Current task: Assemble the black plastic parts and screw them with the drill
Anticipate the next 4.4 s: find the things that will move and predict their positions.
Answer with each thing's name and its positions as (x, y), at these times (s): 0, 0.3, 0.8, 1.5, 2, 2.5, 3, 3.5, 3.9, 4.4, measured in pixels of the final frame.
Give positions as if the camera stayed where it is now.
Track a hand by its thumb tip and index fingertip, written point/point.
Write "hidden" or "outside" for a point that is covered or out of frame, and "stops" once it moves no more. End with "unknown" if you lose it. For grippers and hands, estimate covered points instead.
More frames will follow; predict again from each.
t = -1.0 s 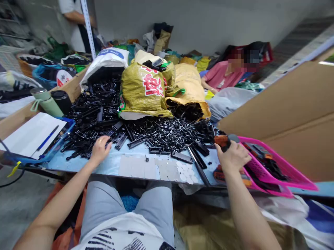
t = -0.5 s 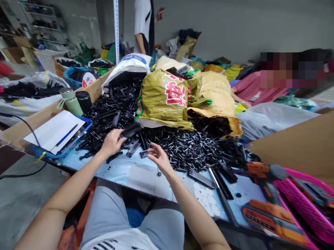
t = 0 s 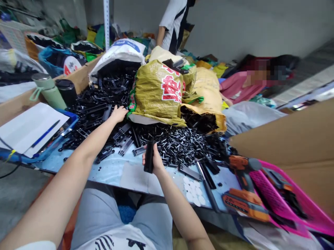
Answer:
wide black plastic channel piece: (149, 157) (146, 173) (149, 166) (149, 179) (152, 186) (153, 174) (151, 175) (154, 176) (150, 170) (150, 170)
narrow black plastic arm: hidden (122, 111) (133, 171) (139, 173) (143, 165) (144, 172) (146, 173) (150, 177) (144, 167) (146, 168)
left hand: (125, 113)/(128, 112) (125, 115)/(123, 112) (134, 176)/(136, 166) (141, 177)/(145, 167) (142, 167)/(147, 158) (144, 177)/(147, 167) (144, 174)/(147, 164) (147, 172)/(153, 164) (144, 169)/(149, 160) (145, 168)/(150, 161)
right hand: (156, 143)/(144, 148) (144, 172)/(145, 170) (145, 173)/(149, 162) (150, 172)/(146, 161) (148, 182)/(144, 169) (148, 178)/(148, 162) (148, 176)/(148, 161) (151, 180)/(155, 165) (146, 175)/(149, 159) (147, 176)/(151, 160)

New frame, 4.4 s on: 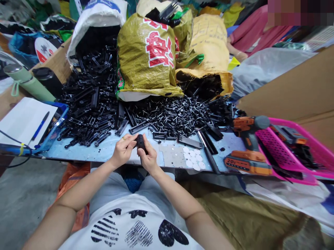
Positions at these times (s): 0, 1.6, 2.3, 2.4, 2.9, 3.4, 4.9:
wide black plastic channel piece: (141, 144) (137, 152) (127, 155) (126, 156) (129, 154) (131, 154) (141, 153)
narrow black plastic arm: (136, 142) hidden hidden hidden hidden hidden (133, 161)
forked black plastic arm: hidden hidden (152, 157) (153, 162) (147, 166) (147, 162) (153, 161)
left hand: (134, 142)/(139, 134) (137, 152)/(143, 147) (147, 146)/(147, 139) (149, 150)/(149, 147) (143, 157)/(144, 152) (147, 168)/(144, 151) (128, 148)/(129, 146)

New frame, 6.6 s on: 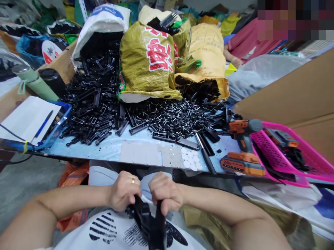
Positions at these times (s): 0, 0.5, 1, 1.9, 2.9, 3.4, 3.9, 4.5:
wide black plastic channel piece: (152, 226) (136, 153) (136, 133) stops
narrow black plastic arm: (139, 210) (135, 155) (136, 136) stops
forked black plastic arm: (160, 219) (139, 151) (134, 131) stops
wide black plastic channel piece: (139, 128) (135, 130) (145, 124) (144, 146) (143, 152) (144, 152) stops
narrow black plastic arm: hidden hidden (121, 127) (134, 146) (132, 153) hidden hidden hidden
handful of black plastic parts: hidden hidden hidden hidden hidden (219, 109) (224, 98) (231, 83)
left hand: (131, 200)/(138, 199) (140, 162)/(138, 146) (121, 129)/(121, 127) (137, 146)/(138, 137) (136, 152)/(134, 140) (138, 153)/(146, 149) (141, 154)/(148, 147) (141, 155)/(146, 148)
right hand: (164, 218)/(156, 206) (137, 132)/(138, 131) (147, 128)/(145, 118) (142, 144)/(139, 135) (165, 133)/(164, 125) (213, 110)/(220, 110) unknown

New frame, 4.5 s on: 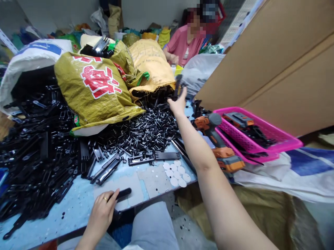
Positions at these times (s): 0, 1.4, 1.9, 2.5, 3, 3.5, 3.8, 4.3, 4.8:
wide black plastic channel piece: (120, 194) hidden hidden (119, 196) (116, 202) (116, 195) (112, 198) (110, 200) (118, 194)
forked black plastic arm: hidden hidden hidden (141, 99) (100, 219) (135, 212) (134, 206) (128, 204) (134, 203)

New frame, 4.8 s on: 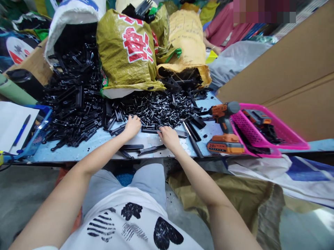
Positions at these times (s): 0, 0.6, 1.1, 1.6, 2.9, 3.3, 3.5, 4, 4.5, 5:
wide black plastic channel piece: (131, 147) (131, 147) (131, 148) (131, 148) (137, 165) (144, 203) (134, 164) (126, 149) (128, 129) hidden
narrow black plastic arm: (125, 154) (125, 154) (127, 155) (126, 156) (131, 171) (140, 206) (133, 166) (126, 152) (128, 131) hidden
forked black plastic arm: (151, 150) (151, 150) (151, 150) (143, 152) (142, 175) (149, 203) (136, 162) (131, 148) (129, 127) hidden
left hand: (140, 127)/(141, 128) (116, 143)/(116, 139) (119, 152)/(121, 147) (118, 149)/(120, 145) (129, 162)/(127, 163) (121, 206)/(138, 177) (130, 178)/(132, 151) (134, 157)/(130, 142) (131, 134)/(128, 120) (96, 132)/(97, 126)
right hand: (156, 133)/(157, 131) (145, 138)/(143, 135) (139, 130)/(138, 129) (144, 142)/(142, 142) (148, 173)/(152, 165) (144, 179)/(124, 163) (120, 146)/(114, 140) (124, 133)/(123, 125) (126, 110)/(126, 106) (102, 128)/(97, 128)

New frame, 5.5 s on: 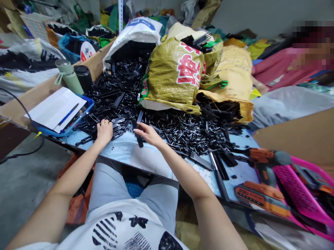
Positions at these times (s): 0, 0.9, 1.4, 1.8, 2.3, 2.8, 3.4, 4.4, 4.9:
wide black plastic channel piece: (139, 138) (152, 153) (163, 153) (159, 157) (161, 153) (158, 160) (156, 160) (148, 157) (152, 158)
narrow black plastic arm: (106, 123) (145, 152) (144, 151) (146, 151) (150, 153) (147, 153) hidden hidden hidden
forked black plastic arm: hidden hidden hidden hidden hidden hidden (214, 117) (163, 170) (170, 169)
left hand: (113, 128)/(113, 126) (150, 154)/(144, 151) (148, 153)/(145, 151) (147, 154)/(150, 147) (154, 153)/(157, 146) (149, 154)/(151, 145) (151, 158)/(159, 156) (161, 175)/(160, 159) (170, 166)/(168, 156)
right hand: (135, 130)/(133, 124) (153, 158)/(153, 149) (162, 148)/(160, 142) (158, 148)/(154, 143) (157, 155)/(154, 145) (168, 150)/(166, 141) (214, 124)/(209, 123) (167, 174)/(169, 170) (170, 171)/(171, 167)

